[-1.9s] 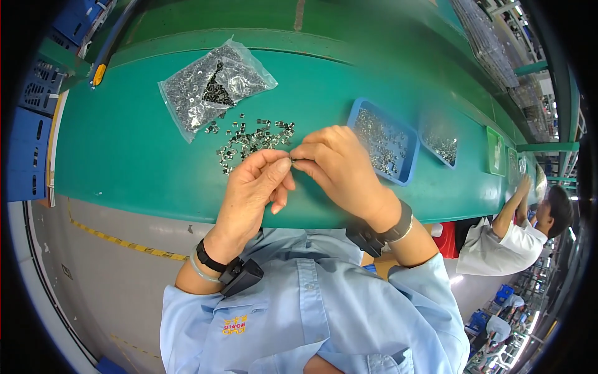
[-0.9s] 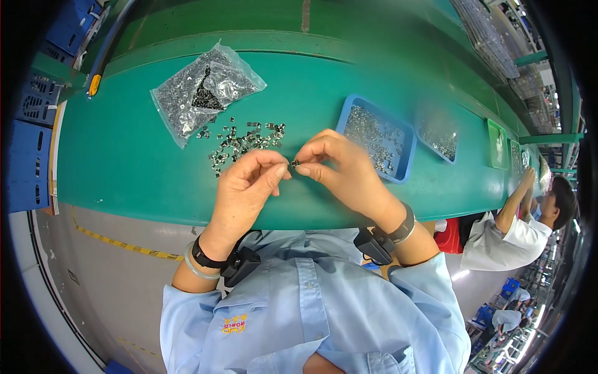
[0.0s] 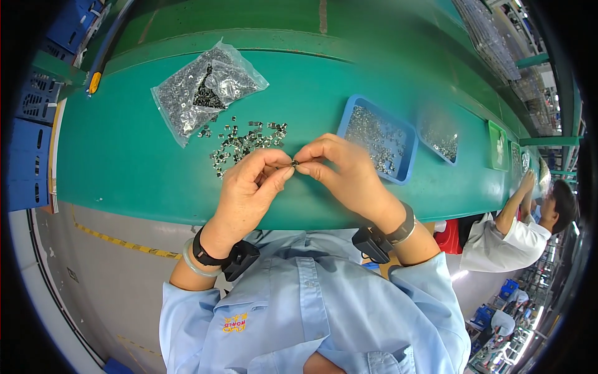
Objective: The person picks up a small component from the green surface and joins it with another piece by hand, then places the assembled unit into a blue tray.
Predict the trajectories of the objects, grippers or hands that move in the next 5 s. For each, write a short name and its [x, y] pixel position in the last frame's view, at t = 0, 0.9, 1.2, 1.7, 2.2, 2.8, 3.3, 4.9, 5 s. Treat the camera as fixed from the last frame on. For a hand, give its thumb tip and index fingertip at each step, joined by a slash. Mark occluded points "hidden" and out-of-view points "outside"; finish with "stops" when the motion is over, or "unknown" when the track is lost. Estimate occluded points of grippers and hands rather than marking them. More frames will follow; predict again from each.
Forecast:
left hand: [286, 171]/[287, 162] [282, 161]/[288, 158] [284, 161]/[288, 155] [285, 165]/[286, 157] [282, 164]/[283, 155] [264, 158]/[265, 147] [283, 186]/[286, 178] [275, 186]/[278, 178] [275, 186]/[278, 179]
right hand: [303, 171]/[304, 159] [300, 167]/[300, 157] [302, 165]/[301, 155] [298, 167]/[299, 159] [306, 162]/[310, 155] [349, 136]/[346, 127] [335, 141]/[336, 135] [302, 137]/[297, 128] [295, 135]/[289, 125]

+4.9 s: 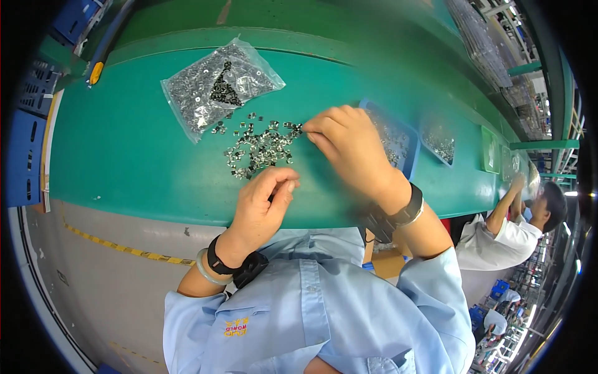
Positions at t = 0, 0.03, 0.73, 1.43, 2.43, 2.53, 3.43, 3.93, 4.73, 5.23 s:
small metal clip: hidden hidden hidden [306, 132] [335, 185] [337, 187] [349, 196] stops
left hand: [290, 184]/[292, 177] [289, 185]/[292, 177] [244, 165]/[240, 128] [273, 182]/[276, 155] [327, 185]/[333, 183] [329, 186]/[336, 185] [343, 193]/[343, 194] [343, 189]/[350, 196] [343, 186]/[346, 194] [342, 187]/[346, 191]
right hand: [317, 137]/[313, 128] [310, 134]/[305, 125] [261, 126]/[241, 123] [318, 135]/[313, 124] [338, 194]/[345, 185] [340, 195]/[348, 186] [348, 201]/[357, 194] stops

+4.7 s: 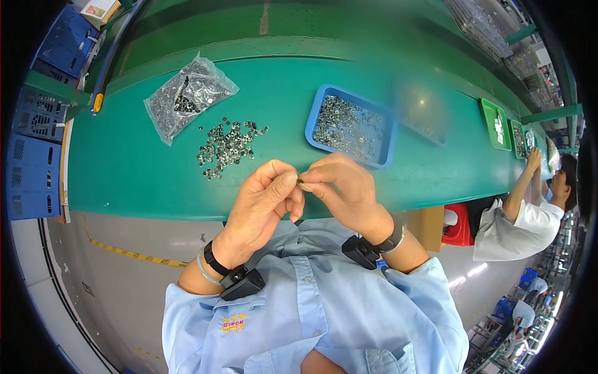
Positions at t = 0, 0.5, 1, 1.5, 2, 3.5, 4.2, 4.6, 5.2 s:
small metal clip: hidden hidden hidden [265, 128] [275, 158] [294, 182] [299, 177] [300, 178] [305, 176]
left hand: [288, 173]/[296, 181] [289, 174]/[299, 179] [293, 172]/[301, 177] [265, 170]/[275, 173] [260, 160]/[276, 160] [282, 174]/[290, 180] [286, 171]/[295, 176] [288, 172]/[298, 177] [290, 172]/[300, 177]
right hand: [304, 188]/[308, 180] [306, 186]/[310, 178] [308, 183]/[311, 175] [293, 125]/[291, 117] [281, 166]/[280, 153] [299, 188]/[301, 182] [304, 184]/[306, 175] stops

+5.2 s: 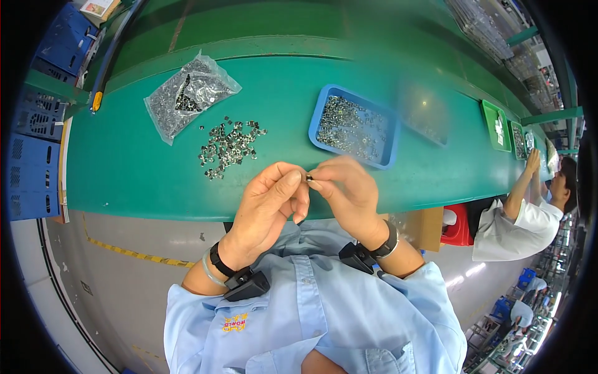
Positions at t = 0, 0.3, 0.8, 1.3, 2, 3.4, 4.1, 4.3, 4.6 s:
right hand: [311, 186]/[315, 176] [313, 189]/[318, 181] [313, 191]/[315, 183] [314, 186]/[318, 178] [338, 162]/[339, 153] [303, 179]/[304, 166] [310, 183]/[312, 175] [309, 184]/[311, 175] [306, 187]/[311, 178]

